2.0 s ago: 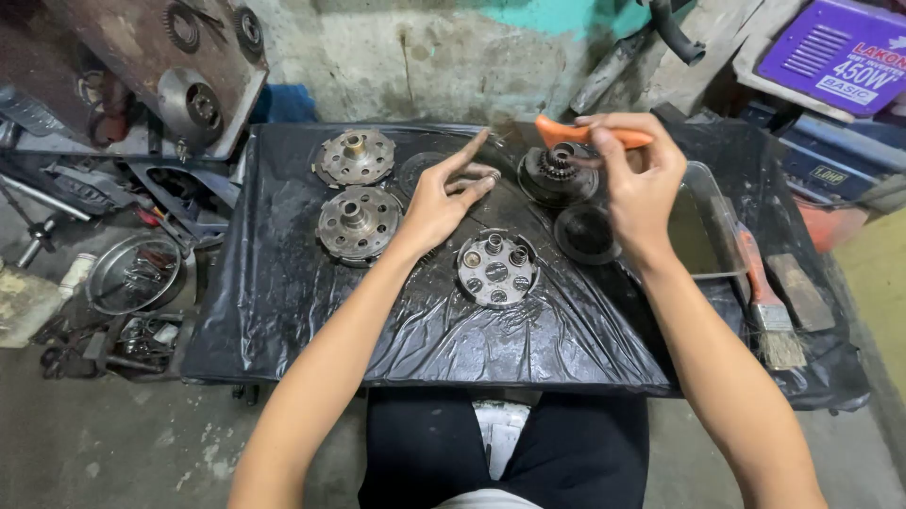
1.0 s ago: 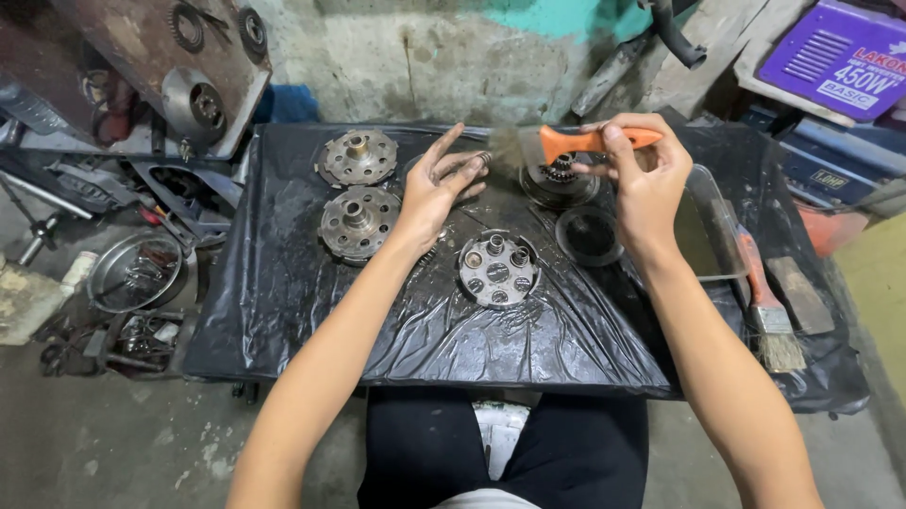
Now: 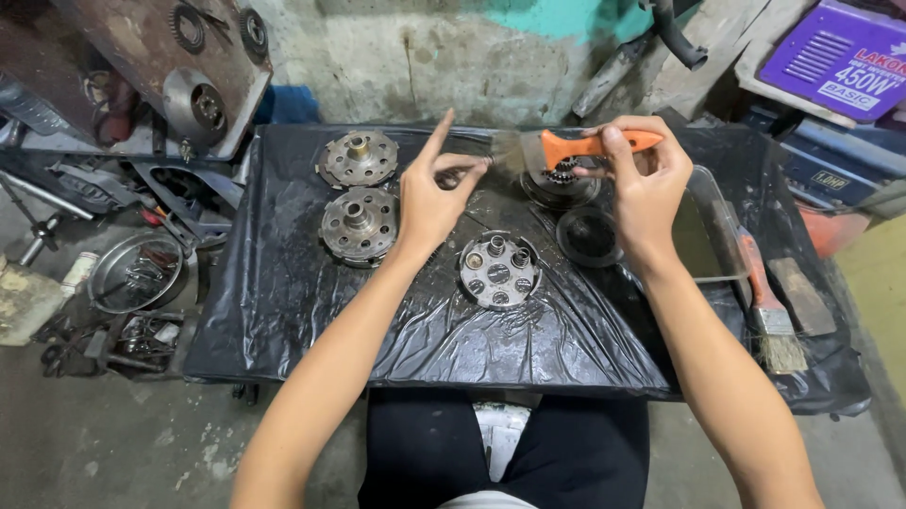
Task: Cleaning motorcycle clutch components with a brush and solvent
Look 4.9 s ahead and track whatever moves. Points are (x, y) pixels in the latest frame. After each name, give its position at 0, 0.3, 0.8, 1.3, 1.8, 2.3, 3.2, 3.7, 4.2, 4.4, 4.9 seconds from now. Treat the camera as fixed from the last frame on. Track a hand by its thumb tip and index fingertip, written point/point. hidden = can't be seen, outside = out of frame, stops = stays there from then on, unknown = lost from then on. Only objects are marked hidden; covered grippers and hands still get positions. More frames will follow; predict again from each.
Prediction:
orange-handled paintbrush: (571, 147) (573, 143) (564, 145) (562, 154) (555, 158) (560, 153) (566, 152) (565, 159) (560, 161) stops
small metal clutch spring: (486, 163) (484, 163) (485, 169) (481, 170) (482, 170) (484, 170) (485, 170) (476, 173) (471, 179) stops
left hand: (485, 170)/(455, 110) (481, 175)/(454, 108) (482, 177)/(454, 109) (480, 177)/(451, 111) (478, 177)/(451, 111) (483, 180)/(459, 112) (484, 177)/(465, 113) (474, 170)/(457, 120) (469, 169)/(466, 124) (466, 165)/(461, 121) (463, 163)/(456, 122)
right hand: (610, 126)/(608, 130) (618, 122)/(615, 129) (603, 129)/(601, 130) (597, 132)/(595, 135) (586, 138)/(587, 138) (592, 131)/(590, 134) (607, 126)/(606, 128) (616, 125)/(613, 128) (611, 129)/(609, 131) stops

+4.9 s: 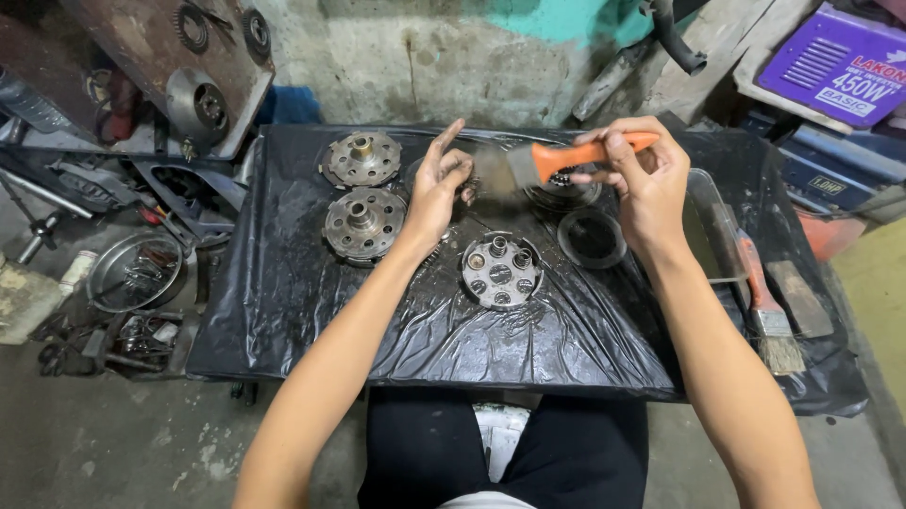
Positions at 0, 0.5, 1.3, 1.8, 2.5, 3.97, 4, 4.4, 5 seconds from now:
small metal clutch spring: (471, 175) (485, 165) (463, 166) (474, 167) (477, 167) (490, 176) (492, 175) (486, 168) (475, 170)
left hand: (467, 163)/(461, 123) (482, 169)/(459, 115) (457, 160)/(445, 117) (469, 167)/(456, 115) (471, 167)/(460, 117) (489, 182)/(476, 119) (488, 182)/(475, 120) (481, 171)/(453, 125) (474, 169)/(444, 135)
right hand: (611, 133)/(608, 135) (610, 131)/(609, 134) (589, 145)/(587, 145) (584, 145)/(587, 141) (594, 140)/(597, 140) (605, 135)/(605, 136) (603, 135)/(604, 136) (591, 139)/(589, 142) (578, 151)/(580, 151)

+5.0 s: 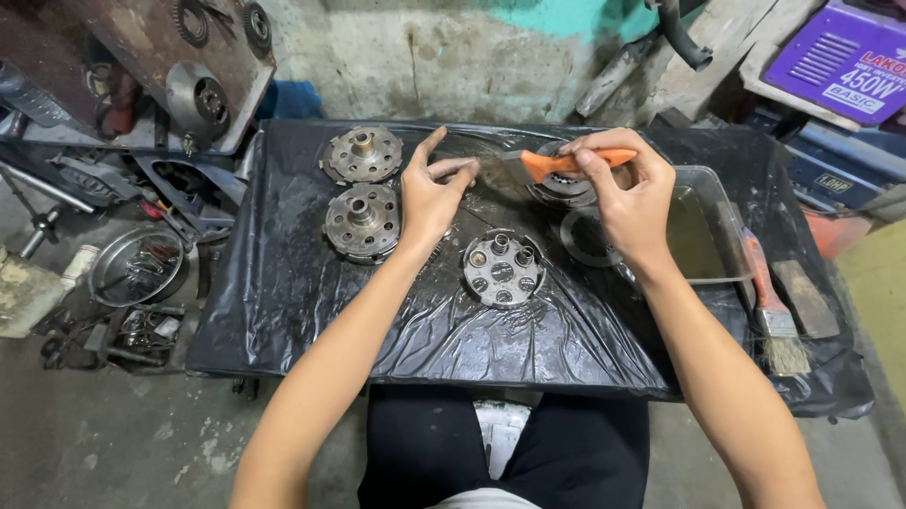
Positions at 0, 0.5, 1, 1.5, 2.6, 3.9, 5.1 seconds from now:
orange-handled paintbrush: (552, 164) (555, 166) (557, 163) (551, 169) (562, 157) (582, 151) (577, 156)
small metal clutch spring: (476, 167) (480, 164) (482, 160) (481, 158) (478, 161) (496, 165) (489, 167)
left hand: (474, 166)/(444, 131) (478, 167)/(449, 121) (477, 165)/(453, 119) (474, 163)/(450, 119) (474, 159)/(451, 125) (495, 178)/(482, 141) (503, 174)/(493, 137)
right hand: (580, 148)/(581, 148) (587, 142)/(587, 142) (587, 141)/(587, 141) (572, 151)/(571, 148) (586, 137)/(587, 138) (633, 118)/(625, 123) (625, 125)/(622, 131)

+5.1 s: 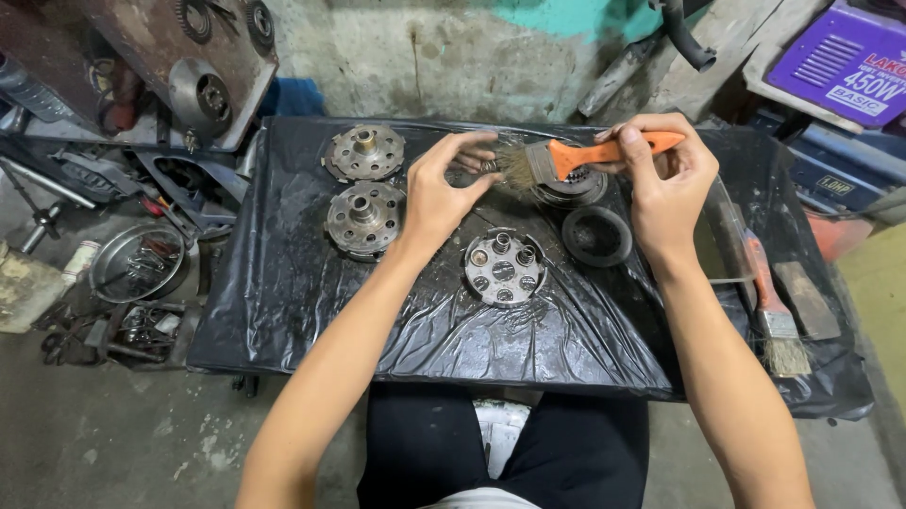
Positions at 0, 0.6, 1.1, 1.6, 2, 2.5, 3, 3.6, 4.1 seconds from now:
left hand: (506, 173)/(496, 135) (503, 174)/(491, 144) (498, 169)/(484, 131) (494, 166)/(482, 128) stops
right hand: (629, 125)/(626, 131) (650, 118)/(641, 123) (641, 122)/(632, 127) (642, 125)/(633, 126) (643, 123)/(633, 128) (639, 123)/(631, 125) (634, 128)/(624, 132) (635, 126)/(625, 130) (626, 128)/(622, 130)

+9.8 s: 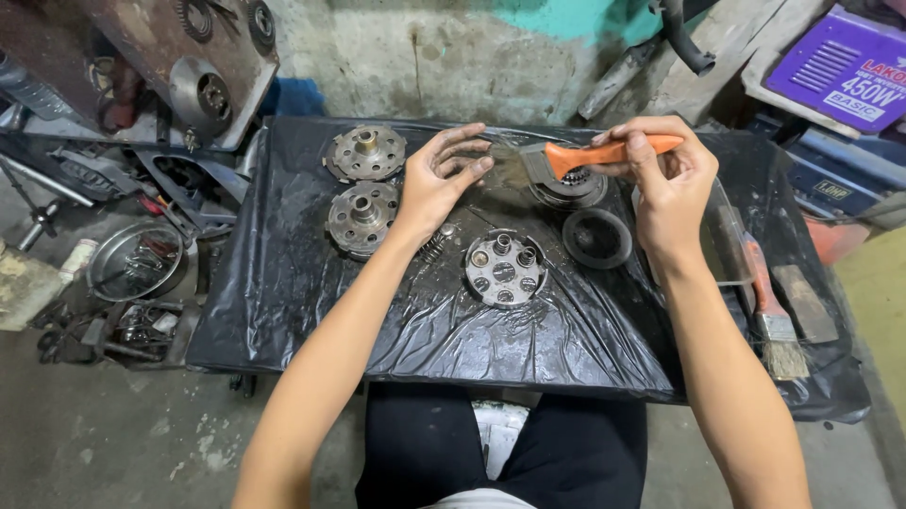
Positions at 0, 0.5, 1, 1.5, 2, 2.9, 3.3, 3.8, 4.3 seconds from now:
orange-handled paintbrush: (578, 157) (585, 144) (579, 154) (582, 151) (586, 143) (584, 146) (578, 157) (602, 143) (598, 146)
small metal clutch spring: (491, 154) (494, 152) (491, 156) (493, 156) (495, 154) (495, 154) (492, 157) (494, 237) (479, 253)
left hand: (491, 161)/(479, 125) (493, 162)/(480, 126) (493, 163)/(482, 127) (495, 164)/(482, 128) (493, 163)/(481, 126) (493, 162)/(482, 127) (494, 164)/(482, 129) (503, 240)/(501, 224) (483, 258)/(486, 241)
right hand: (634, 129)/(619, 131) (641, 125)/(628, 126) (638, 128)/(623, 130) (642, 124)/(625, 129) (640, 123)/(628, 127) (633, 126)/(622, 127) (633, 130)/(619, 134) (650, 119)/(640, 126) (644, 120)/(634, 127)

